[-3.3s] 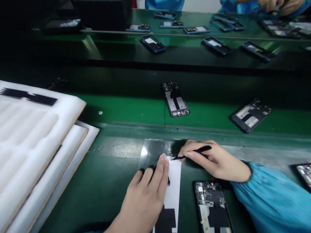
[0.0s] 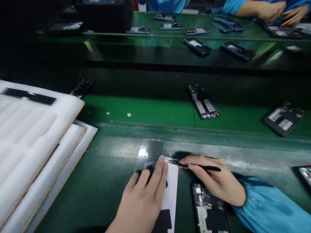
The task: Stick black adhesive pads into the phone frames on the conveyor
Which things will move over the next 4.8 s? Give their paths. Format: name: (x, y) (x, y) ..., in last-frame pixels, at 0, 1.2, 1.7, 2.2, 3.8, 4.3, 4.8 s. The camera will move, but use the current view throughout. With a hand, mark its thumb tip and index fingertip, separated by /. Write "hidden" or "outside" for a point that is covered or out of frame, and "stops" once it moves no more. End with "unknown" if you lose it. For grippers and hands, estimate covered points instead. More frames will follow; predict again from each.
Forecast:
black tweezers: (197, 167) (232, 188) (241, 204) (251, 176) hidden hidden (263, 221)
black phone frame: (203, 102) (203, 102) (203, 102) (203, 102) (237, 101) (208, 165) (204, 216)
right hand: (191, 166)/(180, 164) (229, 187)/(209, 175) (231, 199)/(216, 194) (257, 172)/(226, 163) (239, 103)/(246, 99) (203, 173)/(219, 150) (247, 195)/(222, 207)

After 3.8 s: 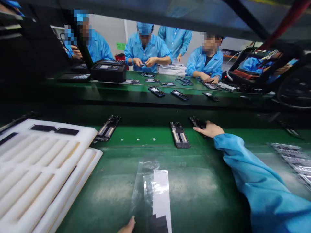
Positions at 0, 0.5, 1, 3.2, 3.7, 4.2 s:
black tweezers: hidden hidden (209, 184) hidden (170, 163) (170, 164)
black phone frame: (199, 126) (192, 175) (196, 225) stops
right hand: (200, 127)/(203, 124) (188, 178)/(194, 158) (199, 170)/(196, 189) unknown

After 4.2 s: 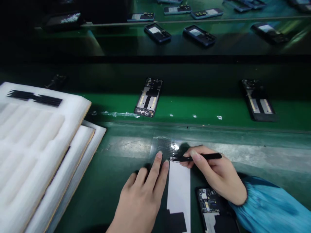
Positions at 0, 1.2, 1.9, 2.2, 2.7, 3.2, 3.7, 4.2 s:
black tweezers: (198, 157) hidden hidden (216, 166) (211, 163) (214, 165) (210, 163) (213, 171)
small black plastic parts: hidden outside outside (166, 195) hidden hidden hidden hidden
left hand: (146, 186)/(166, 163) outside outside (157, 202)/(166, 177) (160, 182)/(176, 165) (161, 184)/(177, 165) stops

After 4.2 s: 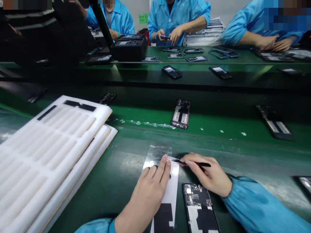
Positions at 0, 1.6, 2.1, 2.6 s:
black tweezers: (193, 163) (218, 190) (216, 192) hidden
small black plastic parts: hidden (153, 207) (171, 227) outside
black phone frame: (200, 210) (200, 210) (200, 210) (199, 222)
left hand: (155, 179)/(168, 163) (143, 218)/(155, 196) unknown
right hand: (188, 162)/(181, 164) (212, 185)/(208, 202) (211, 187)/(203, 195) (217, 226)/(207, 214)

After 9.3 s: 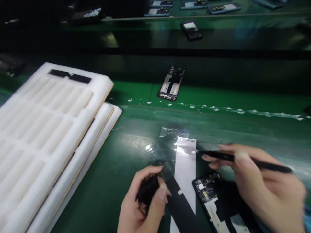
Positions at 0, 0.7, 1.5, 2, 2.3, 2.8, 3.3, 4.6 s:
black tweezers: (243, 160) (220, 147) (195, 139) (193, 138) (203, 156) (200, 160) (225, 139) (220, 141)
right hand: (231, 160)/(214, 161) (213, 145)/(206, 143) (190, 137)/(182, 142) (191, 135)/(182, 138) (202, 151)/(189, 155) (199, 155)/(186, 161) (225, 135)/(209, 141) (210, 141)/(204, 143)

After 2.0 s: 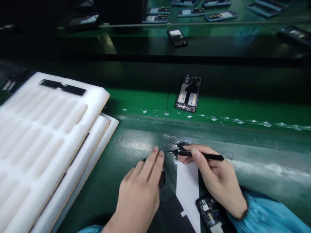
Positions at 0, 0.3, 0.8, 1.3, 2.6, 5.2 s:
black tweezers: (197, 155) (210, 182) (207, 187) (234, 161) (226, 159) hidden
small black plastic parts: (161, 178) (162, 186) (165, 190) (159, 178) hidden hidden
black phone frame: (215, 219) (215, 219) (215, 219) (215, 219) (215, 219) outside
left hand: (148, 176)/(161, 155) (166, 190)/(174, 186) (171, 194)/(178, 190) (162, 182)/(170, 172) (168, 180)/(186, 159) unknown
right hand: (194, 152)/(184, 154) (209, 175)/(194, 179) (206, 180)/(191, 186) (233, 157)/(215, 161) (215, 159)/(208, 161) outside/(233, 217)

